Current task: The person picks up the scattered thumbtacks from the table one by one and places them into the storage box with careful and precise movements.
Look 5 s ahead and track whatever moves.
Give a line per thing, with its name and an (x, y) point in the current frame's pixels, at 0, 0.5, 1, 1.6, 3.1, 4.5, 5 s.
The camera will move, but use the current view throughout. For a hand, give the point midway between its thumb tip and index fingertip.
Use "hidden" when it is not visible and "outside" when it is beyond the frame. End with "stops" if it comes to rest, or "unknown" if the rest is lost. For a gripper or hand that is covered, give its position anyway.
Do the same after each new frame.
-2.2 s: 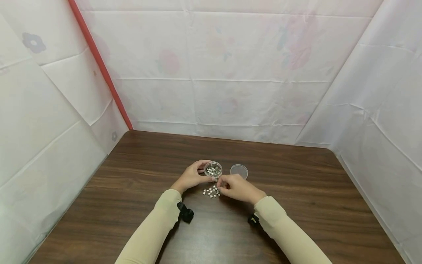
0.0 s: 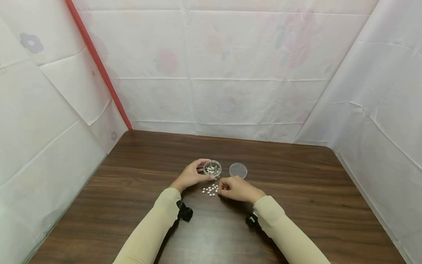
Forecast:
silver thumbtack: (219, 192) (219, 185) (220, 175) (218, 168) hidden hidden hidden
right hand: (214, 193) (214, 186) (214, 176) (213, 170) (211, 184) (211, 192) (211, 192)

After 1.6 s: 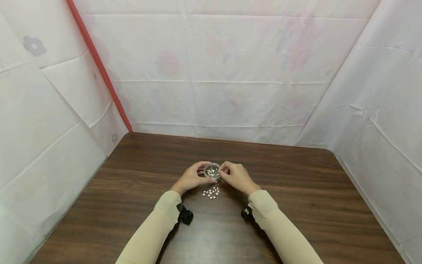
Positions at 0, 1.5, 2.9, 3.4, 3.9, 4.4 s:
silver thumbtack: (217, 194) (217, 194) (216, 194) (217, 193) (218, 190) (219, 175)
right hand: (214, 173) (212, 187) (211, 195) (211, 194) (213, 191) (213, 177)

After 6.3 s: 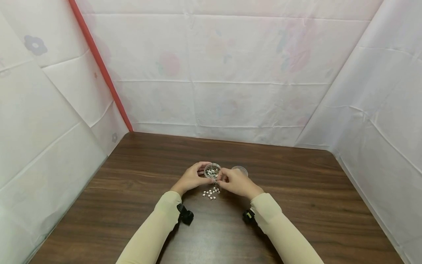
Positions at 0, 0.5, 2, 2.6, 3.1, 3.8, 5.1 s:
silver thumbtack: (218, 192) (218, 192) (218, 191) (219, 190) (220, 173) (216, 170) hidden

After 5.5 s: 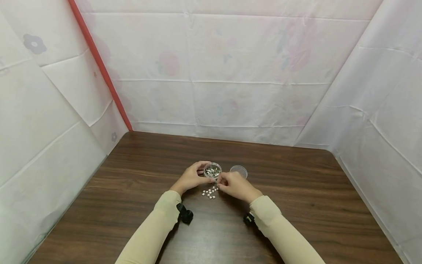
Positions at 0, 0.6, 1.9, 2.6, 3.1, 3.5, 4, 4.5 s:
silver thumbtack: (217, 188) (216, 189) (218, 186) (215, 174) (213, 170) (213, 169) hidden hidden
right hand: (212, 185) (211, 188) (213, 187) (210, 175) (208, 171) (208, 170) (210, 177) (210, 186)

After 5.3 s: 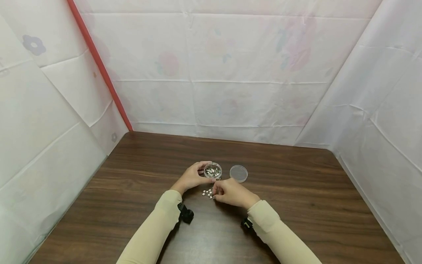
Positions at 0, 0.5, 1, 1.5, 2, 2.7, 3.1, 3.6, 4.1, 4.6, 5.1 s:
silver thumbtack: (214, 197) (214, 197) (215, 194) (216, 191) (216, 191) (216, 177) (213, 170) (211, 168) hidden hidden hidden

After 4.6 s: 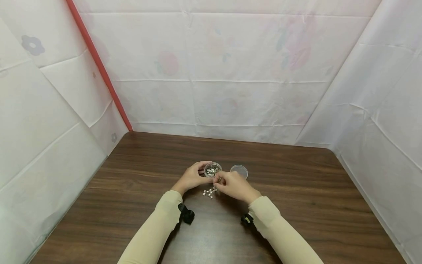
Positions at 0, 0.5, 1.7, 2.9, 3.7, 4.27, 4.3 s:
silver thumbtack: (211, 197) (211, 197) (211, 198) (213, 193) (212, 171) (210, 168) (210, 169)
right hand: (209, 185) (206, 196) (207, 200) (208, 194) (208, 174) (205, 170) (205, 170)

